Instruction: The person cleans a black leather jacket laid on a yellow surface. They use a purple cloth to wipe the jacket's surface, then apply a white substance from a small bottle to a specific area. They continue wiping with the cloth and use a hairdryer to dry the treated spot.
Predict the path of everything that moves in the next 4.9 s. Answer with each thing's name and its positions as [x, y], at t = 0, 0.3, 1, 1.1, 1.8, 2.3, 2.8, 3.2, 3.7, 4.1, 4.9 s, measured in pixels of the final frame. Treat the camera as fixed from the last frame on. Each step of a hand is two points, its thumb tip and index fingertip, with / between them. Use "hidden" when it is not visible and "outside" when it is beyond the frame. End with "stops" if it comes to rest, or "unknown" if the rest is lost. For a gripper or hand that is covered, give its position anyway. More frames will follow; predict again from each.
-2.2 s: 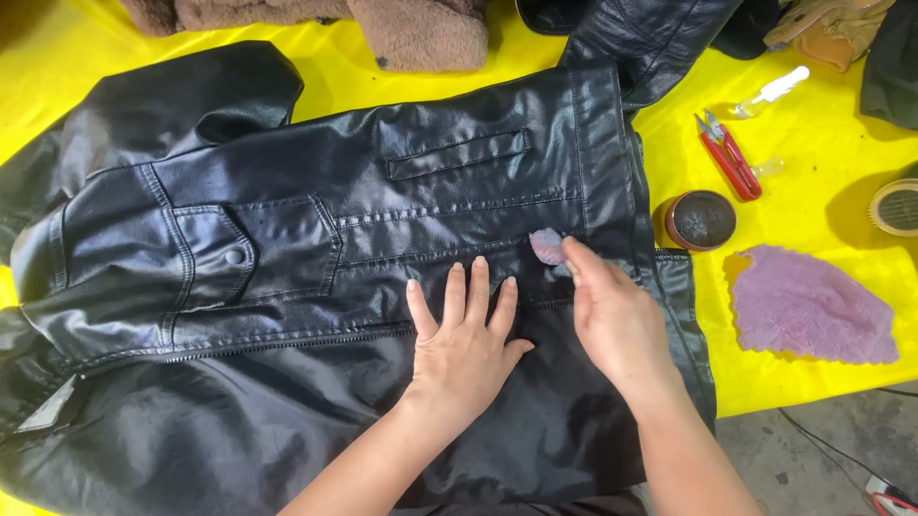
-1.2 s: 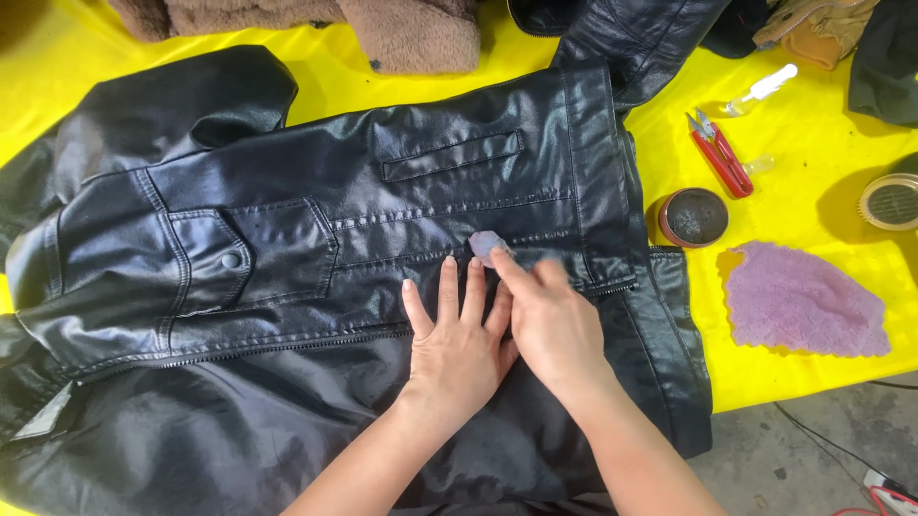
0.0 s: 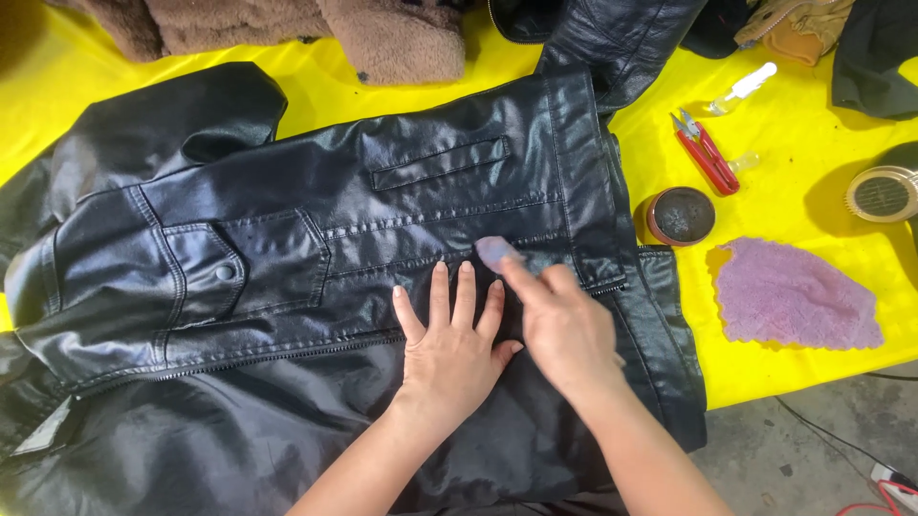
wooden stick with purple cloth tip: [496, 254] [576, 235] [595, 263] [585, 280] [608, 275] [607, 271] [601, 273] [554, 305] [570, 294] [701, 220] [639, 218]
left hand: [518, 344]/[498, 291] [517, 346]/[497, 292] [518, 346]/[497, 292] [518, 345]/[495, 291] [521, 352]/[498, 298] [519, 349]/[499, 298] [510, 340]/[492, 300] [537, 299]/[537, 285] [533, 323]/[538, 299] [473, 305]/[471, 284] [465, 301]/[467, 288]
right hand: [529, 294]/[503, 265] [603, 277]/[579, 246] [620, 307]/[612, 265] [609, 332]/[605, 286] [605, 320]/[603, 296] [604, 318]/[604, 294] [601, 321]/[597, 291] [572, 344]/[561, 309] [602, 336]/[594, 291] [719, 259]/[710, 220] [668, 270]/[643, 215]

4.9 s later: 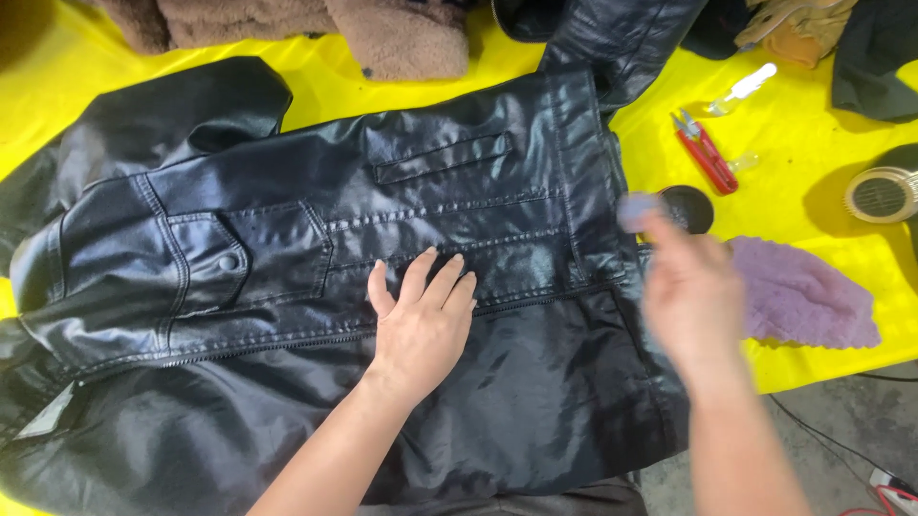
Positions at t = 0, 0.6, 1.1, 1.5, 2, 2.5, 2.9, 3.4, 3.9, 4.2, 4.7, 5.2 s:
wooden stick with purple cloth tip: [640, 214] [510, 242] [517, 243] [556, 237] [692, 216] [566, 237] [497, 247] [497, 242] [510, 242] [537, 236] [564, 231] [695, 215]
right hand: [668, 265]/[644, 211] [547, 278]/[522, 248] [552, 281]/[526, 249] [581, 281]/[559, 249] [710, 259]/[707, 224] [593, 290]/[568, 250] [532, 287]/[508, 255] [534, 285]/[509, 249] [545, 281]/[520, 251] [569, 281]/[542, 243] [591, 278]/[569, 244] [717, 260]/[712, 224]

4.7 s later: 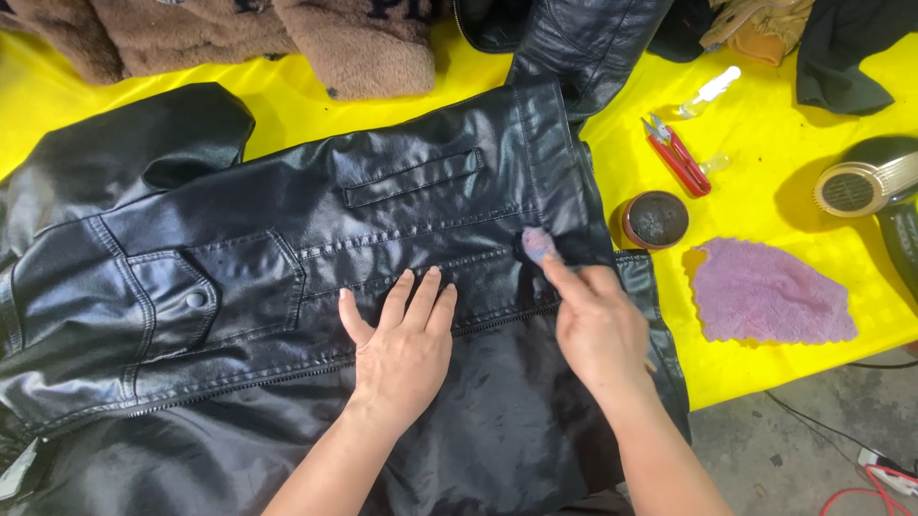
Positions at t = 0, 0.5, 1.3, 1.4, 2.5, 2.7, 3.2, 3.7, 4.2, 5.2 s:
wooden stick with purple cloth tip: [538, 245] [667, 221] [550, 243] [494, 262] [512, 254] [536, 245] [663, 227] [462, 268] [526, 246] [555, 255]
right hand: [568, 291]/[544, 258] [691, 266]/[684, 229] [587, 300]/[554, 244] [532, 306]/[507, 275] [546, 296]/[519, 271] [568, 288]/[542, 257] [680, 270]/[668, 237] [508, 312]/[475, 277] [557, 289]/[537, 252] [583, 303]/[573, 262]

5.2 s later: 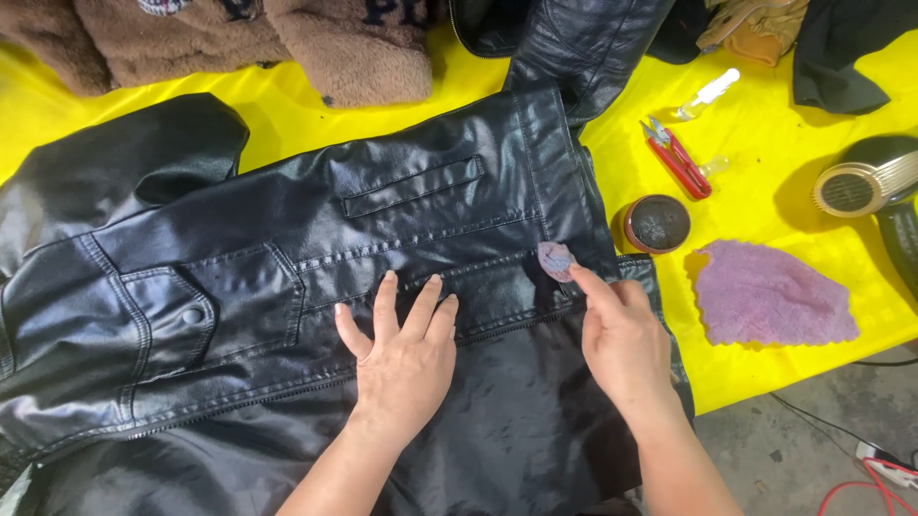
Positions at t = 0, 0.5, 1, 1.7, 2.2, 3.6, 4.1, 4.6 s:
wooden stick with purple cloth tip: [556, 261] [603, 245] [663, 228] [522, 253] [682, 223] hidden [671, 234] [671, 234]
small clear spray bottle with white top: [706, 95] [706, 95] [706, 95] [706, 95] [706, 95] [651, 223] [534, 293] [494, 286]
right hand: [585, 309]/[574, 268] [632, 290]/[614, 251] [688, 272]/[675, 233] [554, 295]/[530, 264] [693, 280]/[694, 238] [646, 243]/[627, 192] [527, 308]/[511, 270] [492, 289]/[483, 264]

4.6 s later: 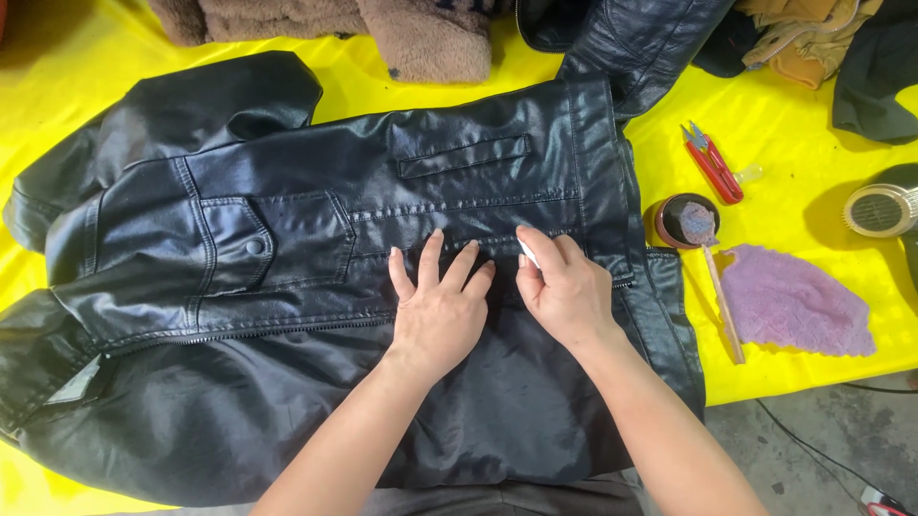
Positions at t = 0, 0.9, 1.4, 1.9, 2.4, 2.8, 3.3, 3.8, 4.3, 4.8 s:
small clear spray bottle with white top: [529, 254] [563, 244] [602, 238] [606, 233] [555, 236] [506, 245] [534, 241] [605, 235] [547, 247] [555, 238]
right hand: [527, 257]/[522, 232] [554, 248]/[554, 222] [592, 240]/[599, 212] [594, 235]/[601, 205] [547, 241]/[546, 215] [507, 250]/[498, 228] [532, 247]/[528, 224] [594, 237]/[599, 211] [542, 254]/[538, 228] [548, 242]/[547, 218]

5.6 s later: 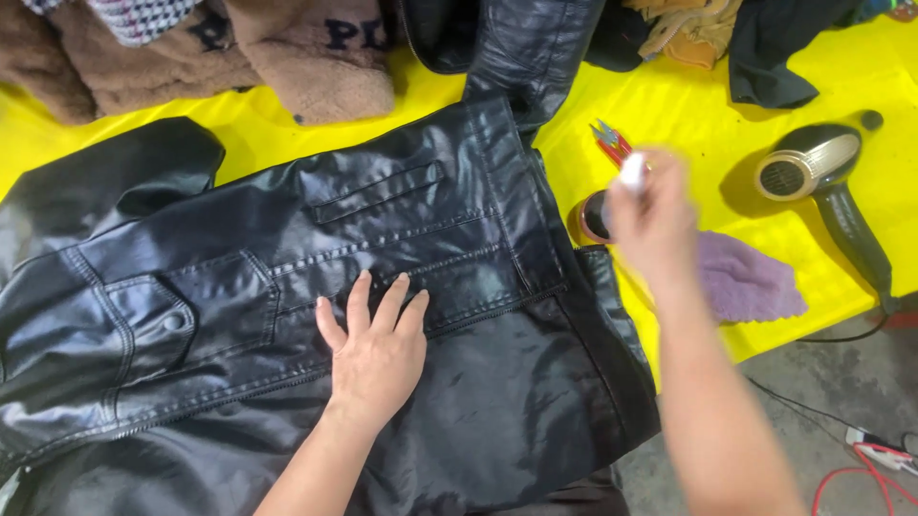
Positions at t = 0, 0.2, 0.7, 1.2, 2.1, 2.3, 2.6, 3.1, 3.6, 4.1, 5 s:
wooden stick with purple cloth tip: [619, 218] [619, 218] [619, 218] [619, 218] [605, 221] [562, 230] [478, 271] [463, 262] [473, 258] [477, 266] [455, 298]
small clear spray bottle with white top: [633, 173] [694, 118] [643, 98] [640, 108] stops
left hand: [408, 321]/[422, 300] [412, 320]/[422, 297] [411, 323]/[421, 296] [412, 320]/[423, 295] [415, 321]/[424, 298] [412, 324]/[421, 307] [435, 339]/[432, 307] [436, 338]/[431, 310] [435, 342]/[431, 313] [436, 337]/[435, 308] [435, 334]/[406, 290]
right hand: [611, 184]/[638, 158] [677, 118]/[717, 98] [633, 102]/[643, 81] [685, 123]/[720, 93] [613, 268]/[620, 250] [571, 275]/[579, 258] [515, 310]/[500, 286] [505, 307]/[485, 283] [517, 308]/[492, 280] [523, 313]/[499, 285] [501, 335]/[470, 304]

